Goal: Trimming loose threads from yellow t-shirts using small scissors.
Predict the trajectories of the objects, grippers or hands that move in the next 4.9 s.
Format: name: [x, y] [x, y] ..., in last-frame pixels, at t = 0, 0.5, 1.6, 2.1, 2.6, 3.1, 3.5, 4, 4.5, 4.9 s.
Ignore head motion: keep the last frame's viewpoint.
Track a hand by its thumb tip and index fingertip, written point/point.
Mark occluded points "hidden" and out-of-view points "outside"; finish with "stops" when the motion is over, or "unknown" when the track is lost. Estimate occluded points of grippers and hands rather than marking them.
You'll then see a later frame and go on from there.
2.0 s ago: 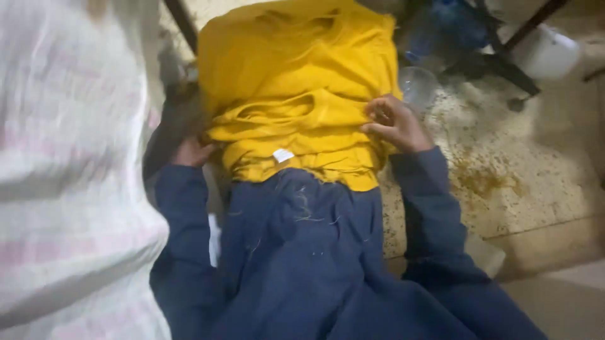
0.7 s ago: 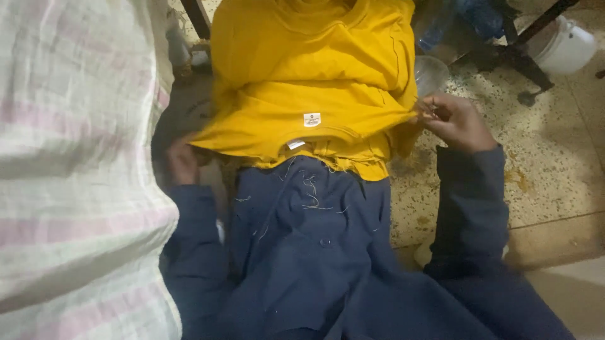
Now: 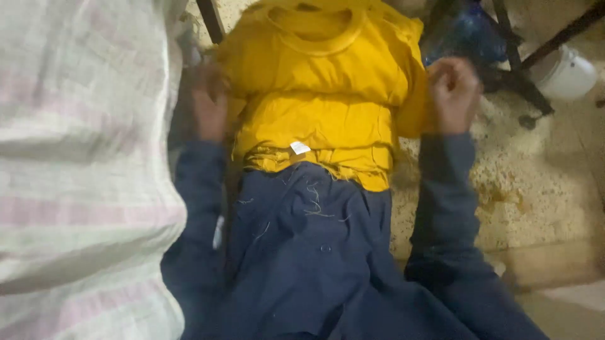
yellow t-shirt: [320, 127] [326, 111] [338, 97] [338, 97] [334, 114] [327, 122] stops
left hand: [246, 114]/[243, 98] [256, 115]/[260, 113] [319, 93]/[319, 90] [332, 85]/[325, 97] [325, 120]/[318, 146] [310, 133]/[321, 141] [312, 134]/[317, 147] [317, 134]/[319, 153] [309, 127]/[307, 144] [315, 120]/[319, 137]
right hand: [442, 76]/[430, 69] [392, 116]/[390, 118] [389, 84]/[390, 87] [388, 86]/[390, 89] [354, 133]/[360, 118] [327, 170]/[324, 169] [335, 177]/[341, 166] [342, 154]/[343, 150] [343, 176]/[353, 155] [335, 167]/[346, 154]

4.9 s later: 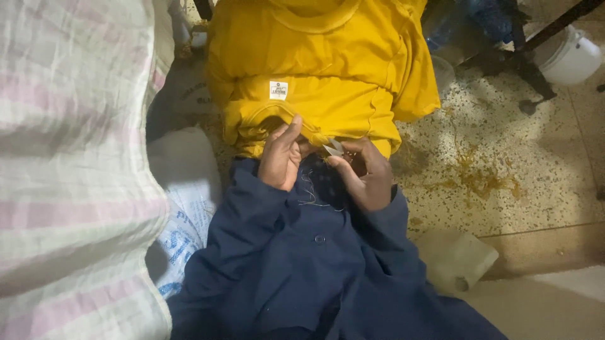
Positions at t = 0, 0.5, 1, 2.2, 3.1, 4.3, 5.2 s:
yellow t-shirt: [318, 106] [314, 108] [311, 107] [308, 109] [306, 108] [313, 108] [311, 109]
small metal thread snips: [340, 153] [334, 149] [334, 149] [344, 150] [337, 149] [330, 164] [347, 158]
left hand: [305, 108]/[309, 126] [305, 108]/[308, 123] [305, 108]/[301, 134] [303, 125]/[304, 136] [306, 134]/[308, 149] [302, 130]/[301, 149] [296, 110]/[298, 135]
right hand: [328, 158]/[340, 144] [327, 157]/[336, 145] [327, 155]/[337, 143] [329, 151]/[343, 135] [317, 138]/[319, 134] [313, 156]/[317, 153] [339, 166]/[346, 148]

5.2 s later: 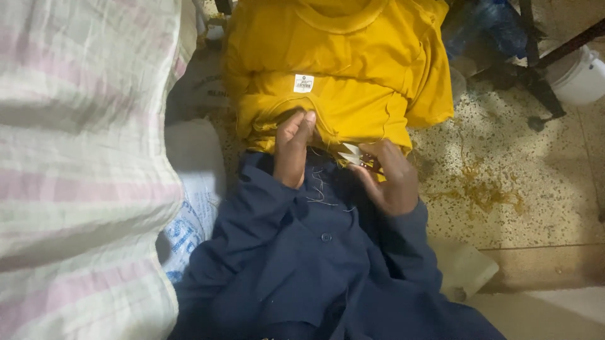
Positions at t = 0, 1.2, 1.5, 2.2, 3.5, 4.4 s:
yellow t-shirt: [333, 106] [331, 106] [330, 106] [332, 107] [333, 92] [331, 100]
small metal thread snips: [361, 159] [353, 151] [352, 152] [357, 149] [346, 126] [370, 129]
left hand: [317, 106]/[318, 131] [320, 114]/[313, 138] [318, 116]/[313, 138] [318, 119]/[316, 141] [324, 116]/[331, 116] [348, 135]/[346, 136]
right hand: [352, 165]/[361, 148] [350, 159]/[357, 147] [348, 160]/[352, 149] [349, 156]/[357, 144] [345, 121]/[347, 116] [351, 125]/[353, 140]

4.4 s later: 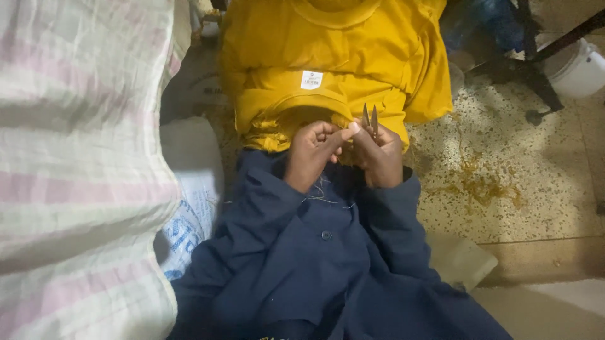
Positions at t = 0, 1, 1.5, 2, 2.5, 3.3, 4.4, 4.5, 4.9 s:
yellow t-shirt: [331, 96] [325, 101] [327, 104] [325, 102] [330, 105] [332, 99] [347, 98] [352, 100] [346, 107]
small metal thread snips: [371, 126] [366, 126] [336, 155] [337, 148] [350, 133] [380, 120] [387, 112] [384, 113] [376, 145]
left hand: [348, 132]/[347, 132] [329, 140]/[331, 142] [320, 146]/[322, 150] [289, 143]/[290, 144] [210, 159]/[203, 153] [339, 134]/[343, 127] [354, 118]/[350, 124] [349, 113]/[345, 121] [335, 108]/[332, 119]
right hand: [351, 122]/[354, 137] [349, 130]/[348, 130] [342, 156]/[337, 171] [342, 150]/[339, 156] [340, 137]/[347, 128] [364, 120]/[365, 127] [365, 118]/[367, 117] [363, 120]/[366, 113] [364, 140]/[368, 131]

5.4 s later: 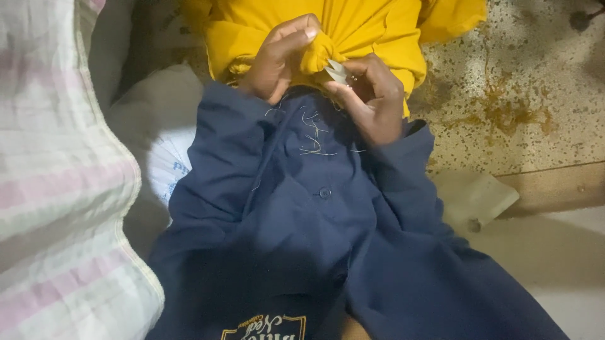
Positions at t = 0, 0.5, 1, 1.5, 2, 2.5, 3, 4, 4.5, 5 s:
yellow t-shirt: [331, 36] [339, 30] [338, 30] [339, 32] [336, 32] [346, 23] [350, 27] stops
small metal thread snips: [343, 76] [364, 73] [366, 82] [358, 86] [371, 84] [371, 87] [386, 70] [357, 76] [357, 76] [359, 82]
left hand: [313, 32]/[312, 47] [331, 59]/[332, 55] [328, 57]/[330, 58] [335, 62]/[337, 63] [334, 69]/[333, 62] [346, 47]/[346, 55] [339, 37]/[340, 40] [341, 48]/[341, 53] [342, 50]/[343, 54] [344, 50]/[346, 53]
right hand: [328, 83]/[340, 69] [347, 79]/[359, 68] [349, 91]/[362, 77] [343, 96]/[354, 79] [354, 92]/[366, 78] [354, 96]/[367, 82] [366, 78]/[383, 64] [344, 88]/[352, 70] [344, 89]/[351, 69] [345, 96]/[354, 74]

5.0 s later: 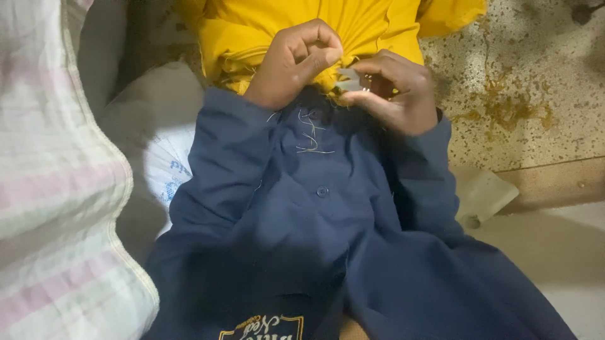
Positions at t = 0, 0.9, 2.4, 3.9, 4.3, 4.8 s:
yellow t-shirt: [348, 28] [291, 30] [258, 31] [272, 28] [274, 26] [277, 25]
small metal thread snips: [354, 82] [393, 7] [279, 66] [267, 76] [262, 78] [269, 75]
left hand: [338, 50]/[341, 53] [258, 57]/[238, 44] [206, 84]/[204, 82] [233, 79]/[245, 81] stops
right hand: [340, 96]/[349, 74] [360, 20]/[367, 37] [267, 57]/[270, 47] [260, 92]/[271, 64] [255, 91]/[263, 64] [261, 91]/[272, 63]

